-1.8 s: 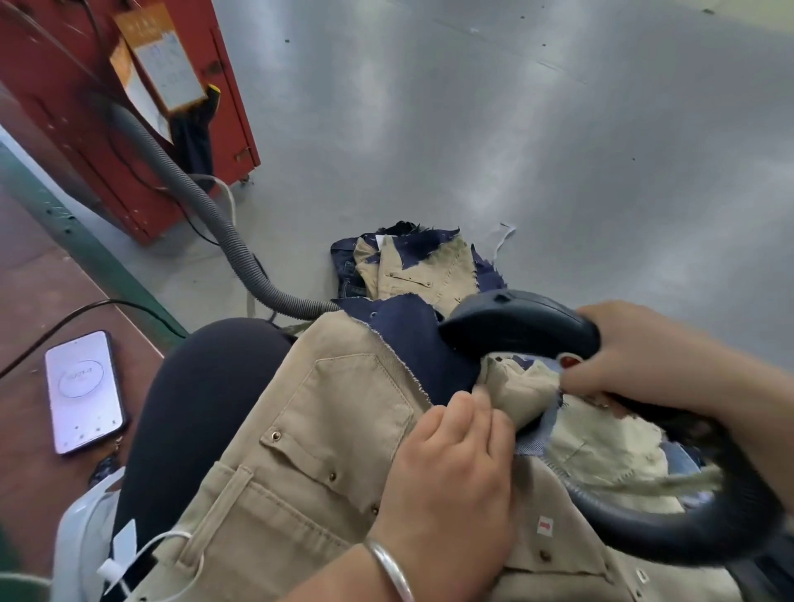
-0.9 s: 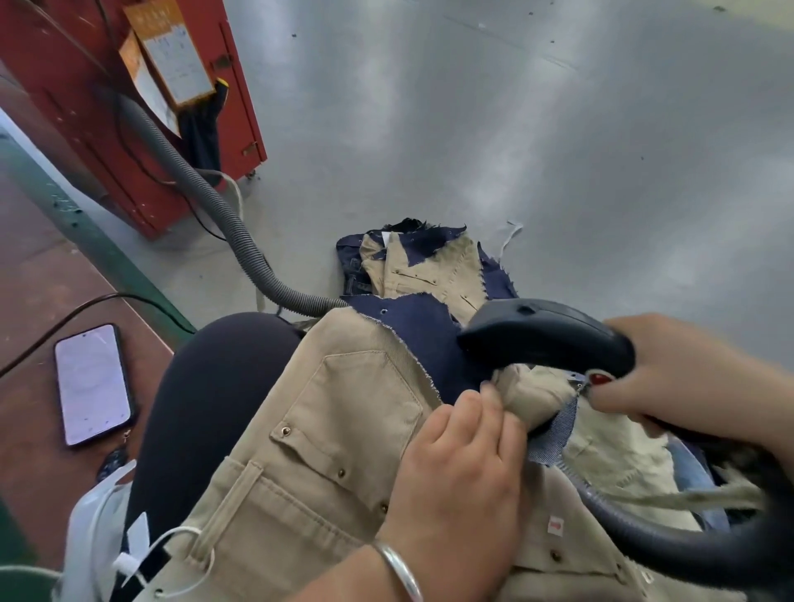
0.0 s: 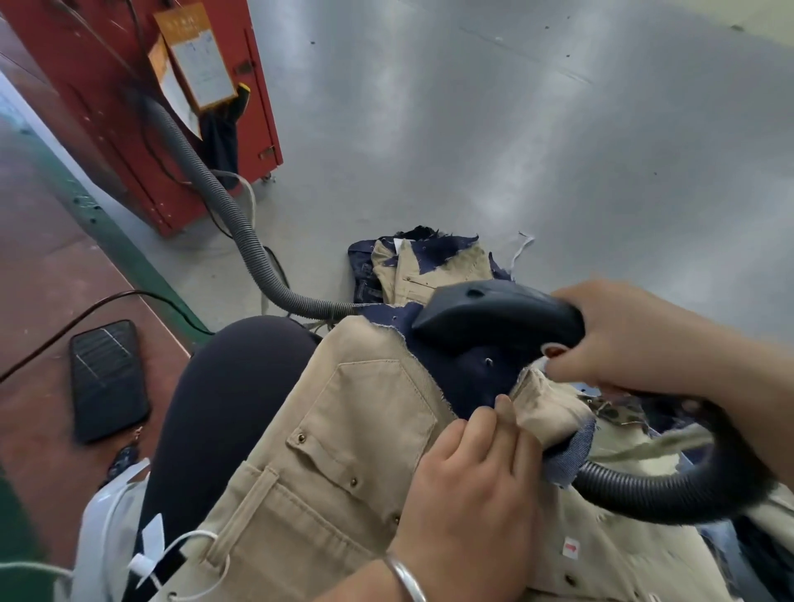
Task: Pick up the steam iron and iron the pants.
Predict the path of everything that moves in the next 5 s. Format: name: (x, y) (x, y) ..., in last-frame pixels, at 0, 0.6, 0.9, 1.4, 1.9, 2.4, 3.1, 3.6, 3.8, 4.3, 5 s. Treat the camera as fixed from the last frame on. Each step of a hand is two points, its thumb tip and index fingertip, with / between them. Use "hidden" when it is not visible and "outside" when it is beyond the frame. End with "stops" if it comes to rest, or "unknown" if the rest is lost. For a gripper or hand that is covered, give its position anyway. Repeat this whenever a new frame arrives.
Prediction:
black handheld steam iron with hose: (502, 314) (557, 255) (500, 313) (412, 213) (506, 341) (388, 257) (466, 342) (505, 216) (526, 323) (429, 274) (557, 343)
left hand: (520, 486)/(514, 458) (533, 492)/(523, 462) (522, 491)/(520, 466) (526, 512)/(520, 473) (533, 515)/(524, 464) (530, 521)/(523, 469) (522, 502)/(511, 463) (491, 424)/(495, 398) (496, 466)/(488, 414) (488, 457)/(474, 420) (489, 440)/(464, 382)
right hand: (550, 367)/(549, 352) (619, 319)/(585, 284) (558, 352)/(545, 336) (457, 247)/(459, 232) (552, 370)/(552, 350) (426, 279)/(429, 270) (505, 369)/(516, 347) (540, 280)/(546, 259) (576, 384)/(545, 345) (470, 305)/(464, 285) (583, 413)/(588, 394)

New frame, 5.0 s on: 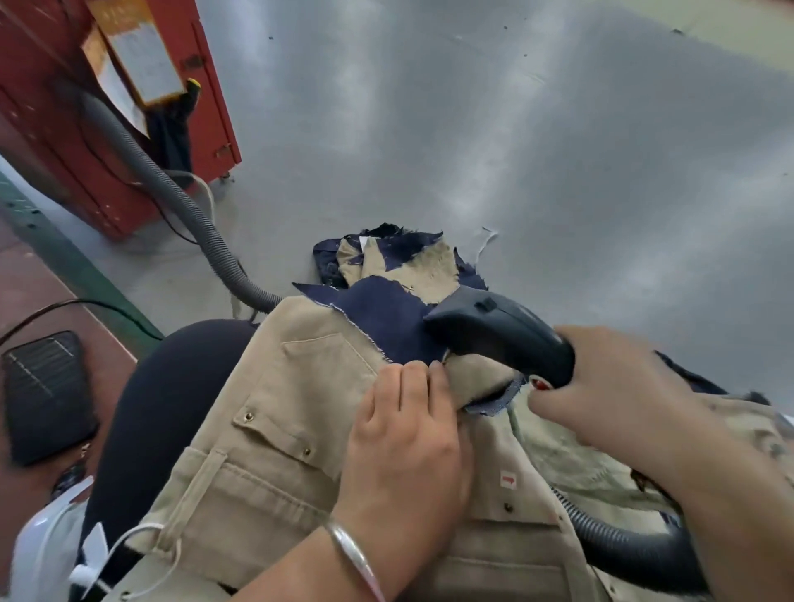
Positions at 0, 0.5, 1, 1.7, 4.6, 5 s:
black handheld steam iron with hose: (506, 331) (617, 237) (501, 324) (580, 302) hidden hidden
right hand: (532, 398)/(535, 379) (630, 335)/(628, 298) (531, 386)/(532, 370) (610, 384)/(590, 350) unknown

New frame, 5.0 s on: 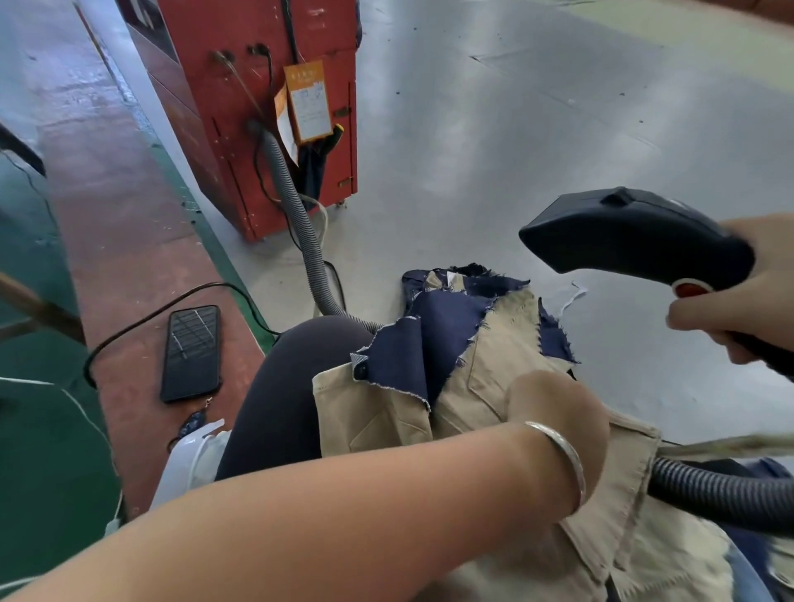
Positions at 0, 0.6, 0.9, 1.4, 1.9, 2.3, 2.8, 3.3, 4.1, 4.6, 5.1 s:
black handheld steam iron with hose: hidden hidden (626, 290) (568, 338) (493, 279) (594, 260) (553, 337) (601, 265) (495, 238) (504, 314) (497, 219)
khaki pants with navy patches: hidden hidden (516, 440) (509, 432) (500, 432) (516, 427) (520, 457) (519, 448) (486, 429) (499, 428) (490, 425)

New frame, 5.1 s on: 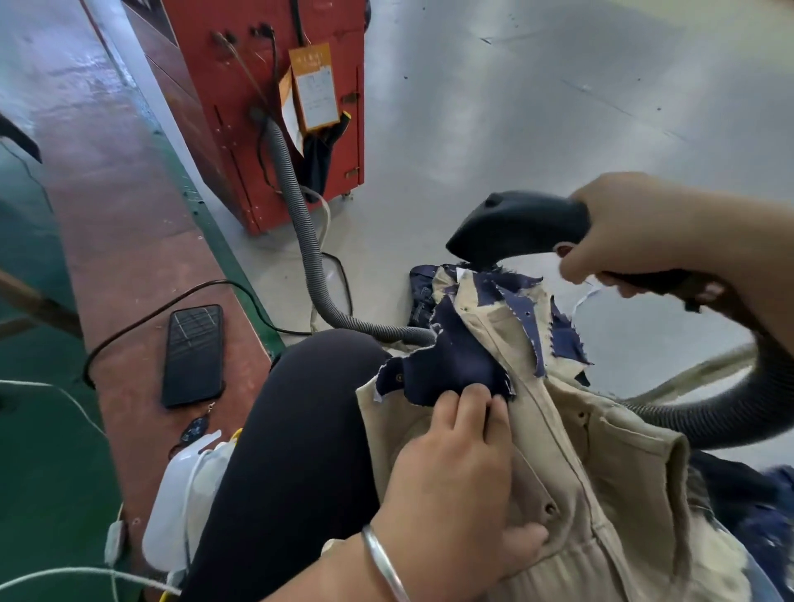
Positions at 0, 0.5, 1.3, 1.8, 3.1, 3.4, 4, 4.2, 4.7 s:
black handheld steam iron with hose: (524, 223) (512, 316) (623, 245) (611, 299) (545, 286) (478, 273) (519, 290) (531, 241) (695, 286)
khaki pants with navy patches: (515, 453) (522, 463) (522, 455) (529, 468) (530, 466) (520, 463) (519, 463) (499, 462) (503, 486)
left hand: (550, 517)/(512, 379) (551, 521)/(509, 388) (565, 455)/(523, 357) (581, 516)/(514, 359) (602, 524)/(535, 371) (600, 524)/(535, 379) (592, 544)/(505, 434) (587, 556)/(503, 428) (457, 338)/(425, 311)
right hand: (572, 269)/(573, 252) (569, 350)/(557, 337) (673, 329)/(645, 283) (668, 376)/(667, 349) (614, 326)/(607, 310) (526, 297)/(524, 291) (568, 324)/(563, 312) (570, 288)/(572, 273) (748, 391)/(718, 337)

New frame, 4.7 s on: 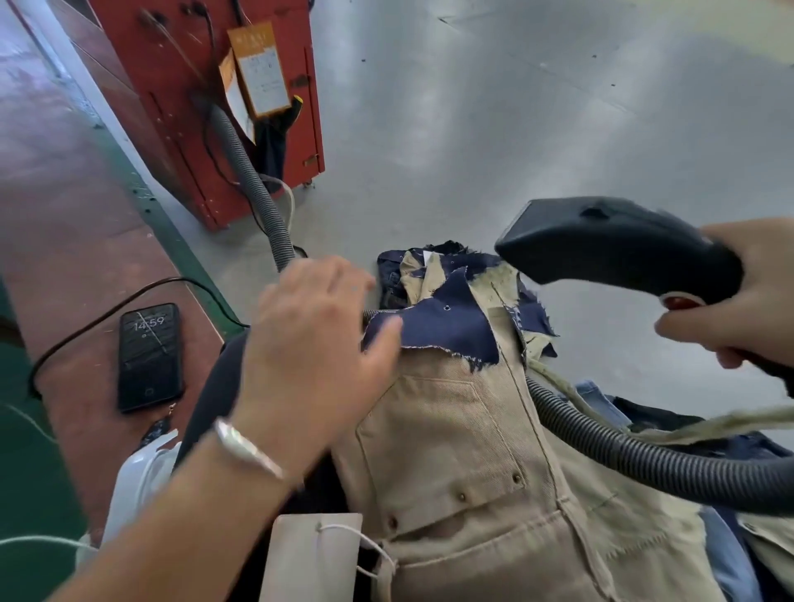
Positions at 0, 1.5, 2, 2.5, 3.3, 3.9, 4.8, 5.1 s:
black handheld steam iron with hose: (623, 245) hidden hidden (531, 390) (536, 385) (578, 242) (553, 246) (513, 369)
khaki pants with navy patches: (453, 453) hidden (452, 387) (459, 410) (458, 405) (450, 388) (447, 385) (454, 414)

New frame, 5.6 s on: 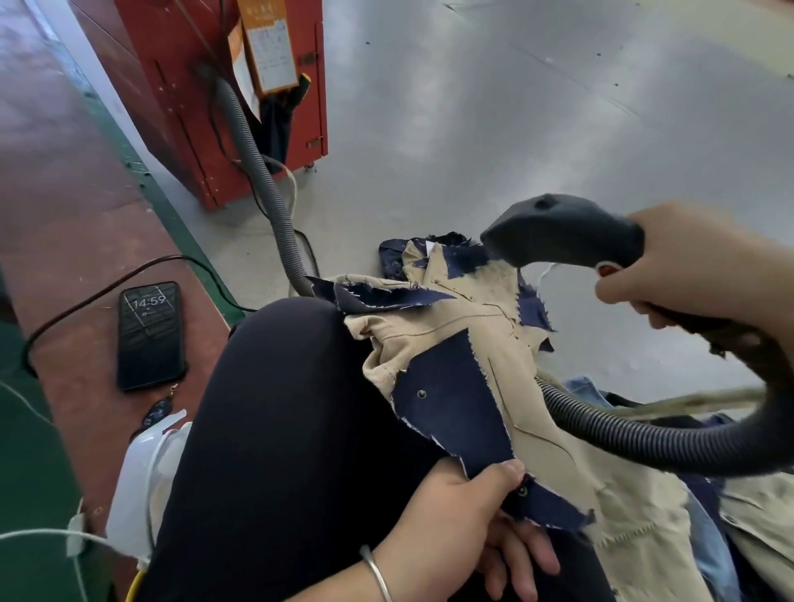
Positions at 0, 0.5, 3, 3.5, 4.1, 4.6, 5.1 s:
black handheld steam iron with hose: (567, 231) (506, 331) hidden hidden (548, 349) (609, 344) (499, 292)
khaki pants with navy patches: (465, 372) (465, 378) hidden hidden (467, 471) (469, 470) (463, 465)
right hand: (603, 289)/(612, 274) (542, 365)/(561, 356) unknown

